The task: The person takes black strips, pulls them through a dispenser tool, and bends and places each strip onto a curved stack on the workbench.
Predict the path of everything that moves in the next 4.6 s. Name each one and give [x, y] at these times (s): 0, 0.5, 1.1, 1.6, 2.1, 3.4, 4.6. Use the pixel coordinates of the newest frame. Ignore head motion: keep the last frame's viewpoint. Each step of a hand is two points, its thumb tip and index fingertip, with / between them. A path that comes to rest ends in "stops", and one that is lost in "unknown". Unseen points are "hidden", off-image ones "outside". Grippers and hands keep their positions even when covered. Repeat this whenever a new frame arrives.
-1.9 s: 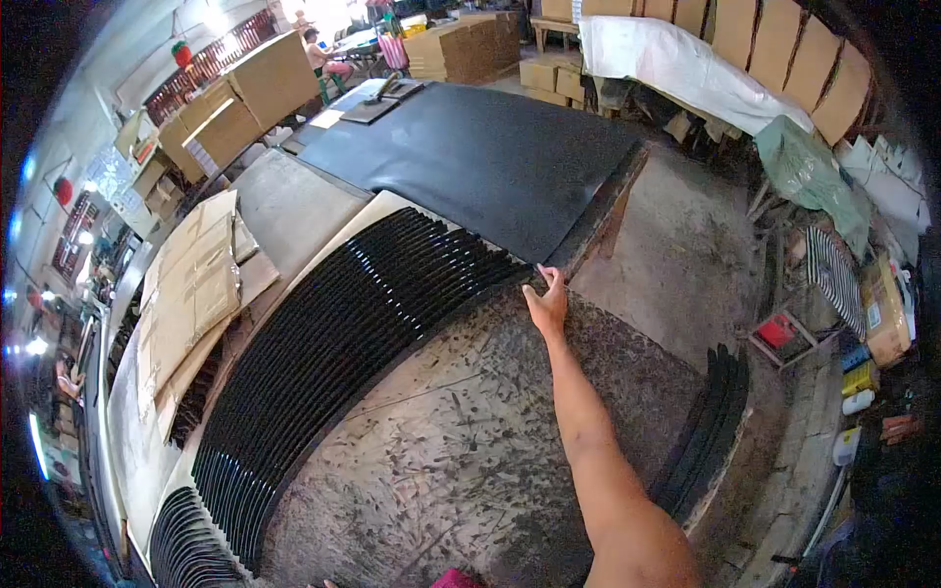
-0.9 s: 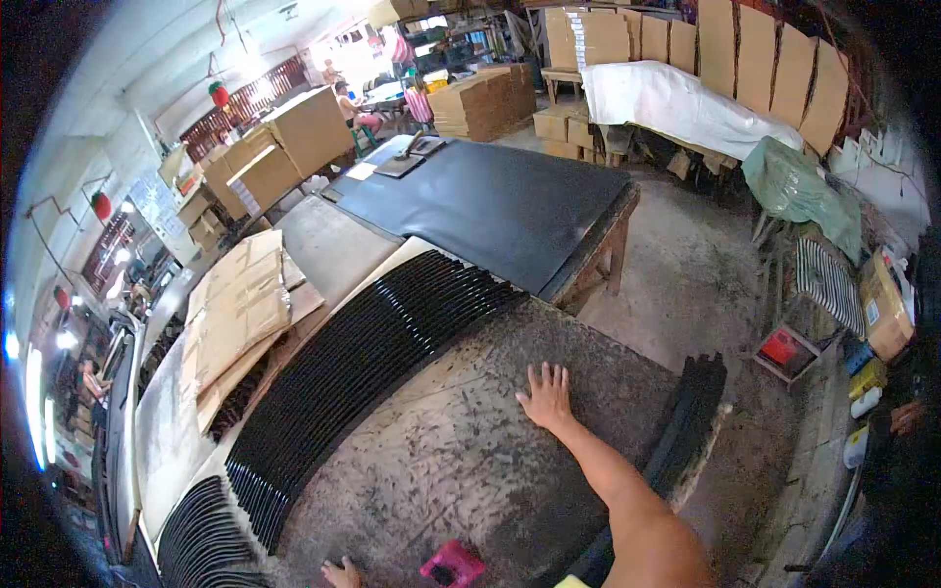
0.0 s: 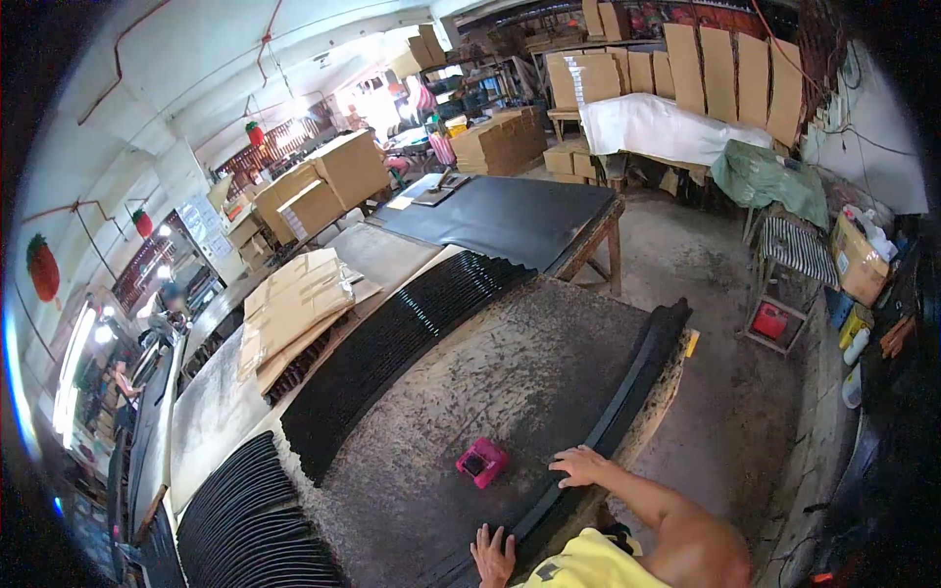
long black strip: [570, 478] [529, 492] [578, 406] [535, 414] [542, 389] [519, 410] [343, 586]
left hand: [512, 540]/[499, 528] [502, 534]/[489, 527] [498, 512]/[498, 523] [492, 455]/[489, 461] [469, 460]/[466, 458] [459, 481]/[457, 473] outside
right hand: [560, 486]/[551, 469] [558, 480]/[540, 471] [650, 258]/[638, 252] [522, 419]/[511, 409] [493, 441]/[476, 439] [488, 457]/[468, 454] [461, 480]/[441, 480]

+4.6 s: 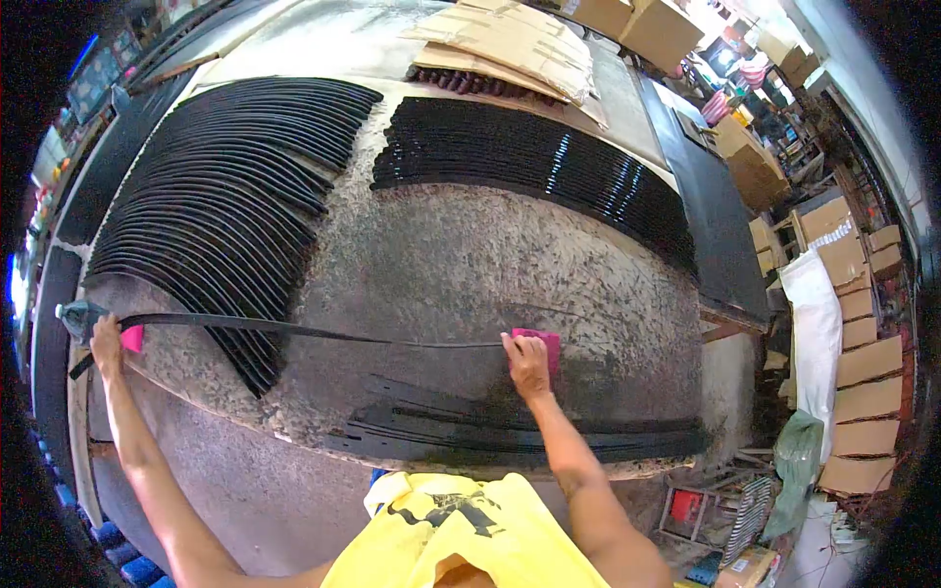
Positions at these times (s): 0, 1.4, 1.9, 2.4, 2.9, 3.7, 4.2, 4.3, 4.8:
long black strip: [301, 331] hidden [674, 372] [604, 359] [497, 346] [289, 325] [573, 292] [596, 276] [595, 281]

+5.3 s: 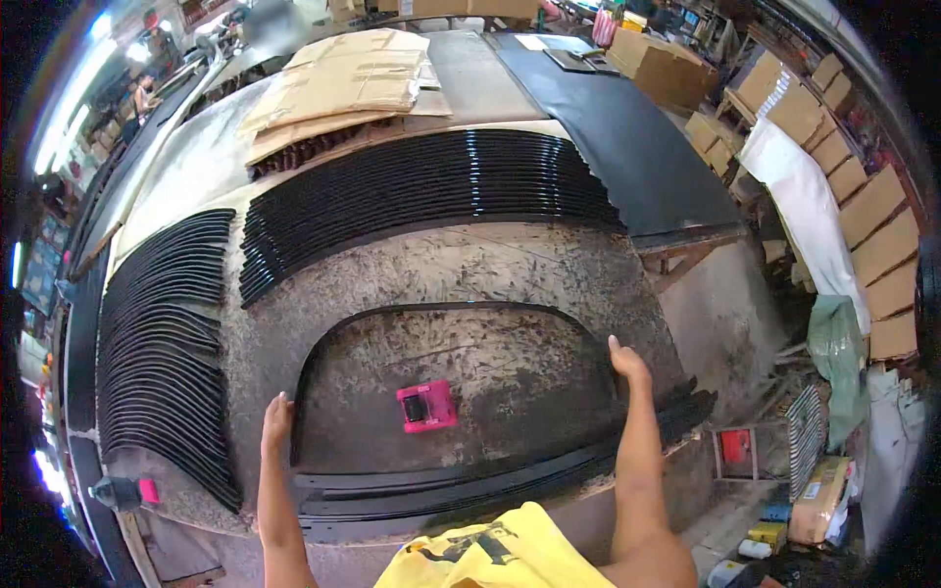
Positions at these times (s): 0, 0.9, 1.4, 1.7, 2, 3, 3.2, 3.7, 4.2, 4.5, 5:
long black strip: [453, 306] [439, 229] [464, 223] [480, 222] [488, 219] [500, 216] [500, 217] [460, 228] [409, 232] [391, 238] [382, 239]
left hand: [285, 393]/[290, 397] [410, 271]/[397, 251] [411, 268]/[399, 247] [410, 269]/[400, 248] [410, 268]/[401, 247] [411, 269]/[401, 247] [410, 270]/[401, 247] [398, 274]/[387, 259] [362, 303]/[343, 291] [344, 284]/[328, 271] [290, 305]/[273, 298]
right hand: [610, 338]/[618, 352] [480, 259]/[485, 240] [525, 249]/[537, 236] [562, 247]/[573, 237] [583, 245]/[595, 236] [628, 243]/[650, 239] [625, 243]/[649, 239] [557, 253]/[580, 243] [389, 275]/[387, 255] [385, 270]/[389, 247] [382, 270]/[390, 247]

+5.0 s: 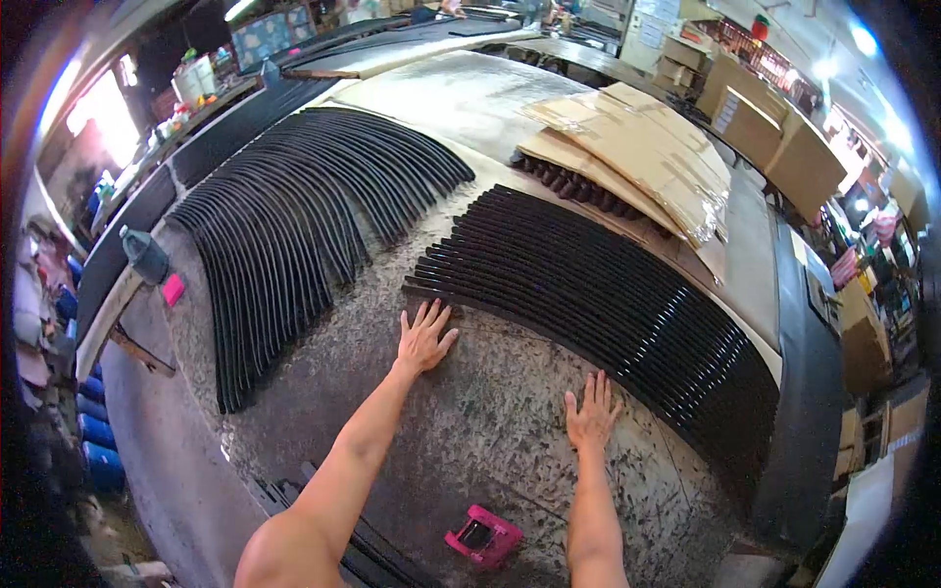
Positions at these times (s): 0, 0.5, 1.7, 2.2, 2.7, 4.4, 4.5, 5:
long black strip: [595, 363] [592, 367] [635, 380] [636, 380] [634, 382] [619, 360] stops
left hand: [456, 332]/[446, 306] [449, 322]/[440, 299] [427, 412]/[419, 386] [424, 401]/[430, 385] [427, 400]/[431, 383] [362, 491]/[354, 465] [367, 515]/[362, 489] [383, 586]/[394, 572]
right hand: [570, 393]/[593, 375] [590, 406]/[614, 390] [762, 546]/[760, 532] [760, 539]/[756, 525] [760, 534]/[752, 524] outside outside outside

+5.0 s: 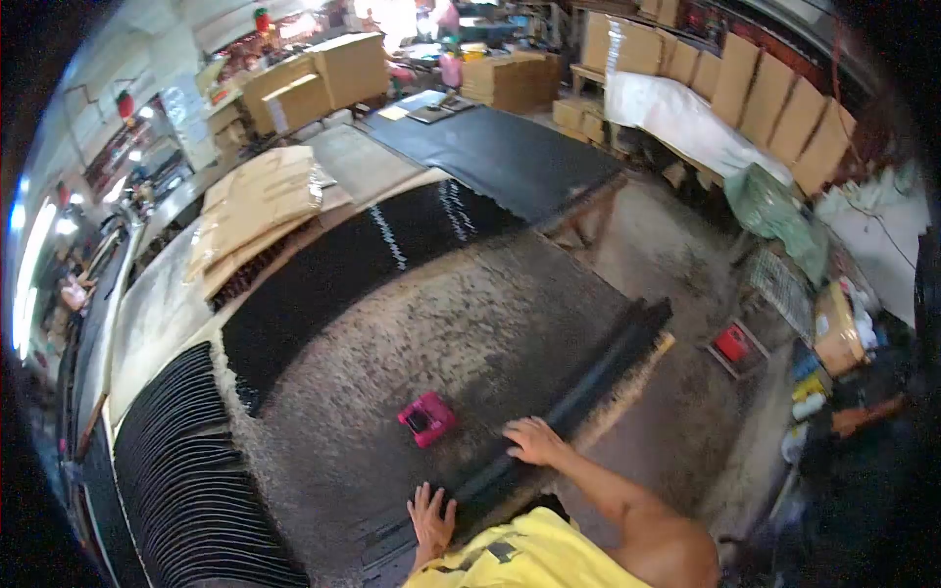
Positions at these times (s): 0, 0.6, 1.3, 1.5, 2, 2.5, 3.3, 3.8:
long black strip: [507, 460] [505, 448] [516, 350] [510, 353] [498, 369] [478, 376] [353, 469] [278, 537]
left hand: [451, 504]/[439, 491] [412, 485]/[400, 492] [440, 403]/[434, 406] [421, 407]/[416, 407] [405, 430]/[404, 430] [406, 430]/[405, 421] [254, 550]/[252, 547] outside
right hand: [511, 453]/[506, 435] [510, 434]/[501, 418] [466, 390]/[453, 377] [449, 398]/[433, 391] [440, 412]/[421, 405] [437, 412]/[414, 407] [442, 410]/[414, 408] [403, 439]/[379, 435]

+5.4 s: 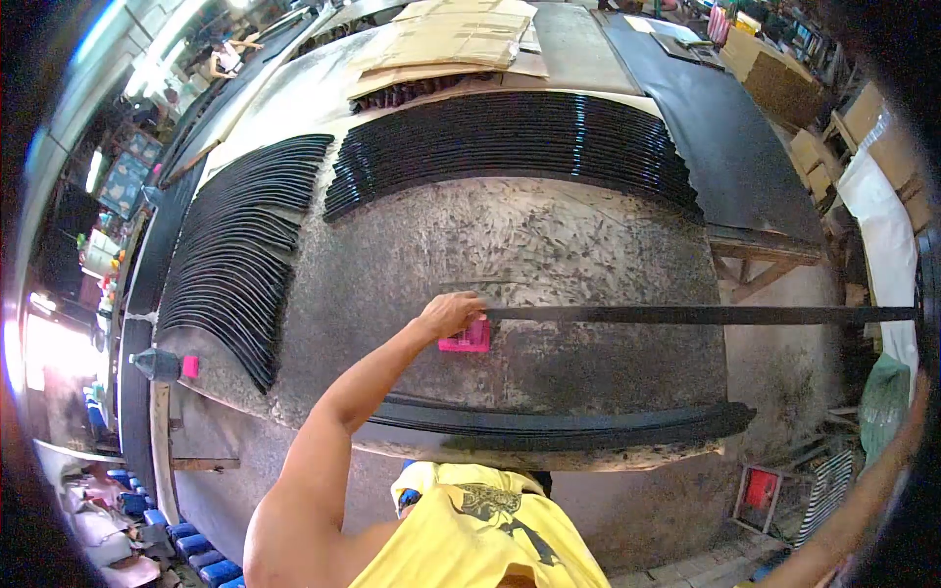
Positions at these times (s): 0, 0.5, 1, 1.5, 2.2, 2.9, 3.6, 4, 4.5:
long black strip: [706, 315] [569, 328] [447, 325] [306, 330] [272, 329] [519, 240] [493, 232] [496, 191] [527, 168]
left hand: [485, 316]/[484, 309] [391, 331]/[390, 326] [291, 341]/[291, 339] [199, 347]/[200, 343] [140, 345]/[142, 346] [353, 279]/[362, 288] [379, 285]/[379, 275] [462, 229]/[463, 212] [475, 206]/[476, 190]

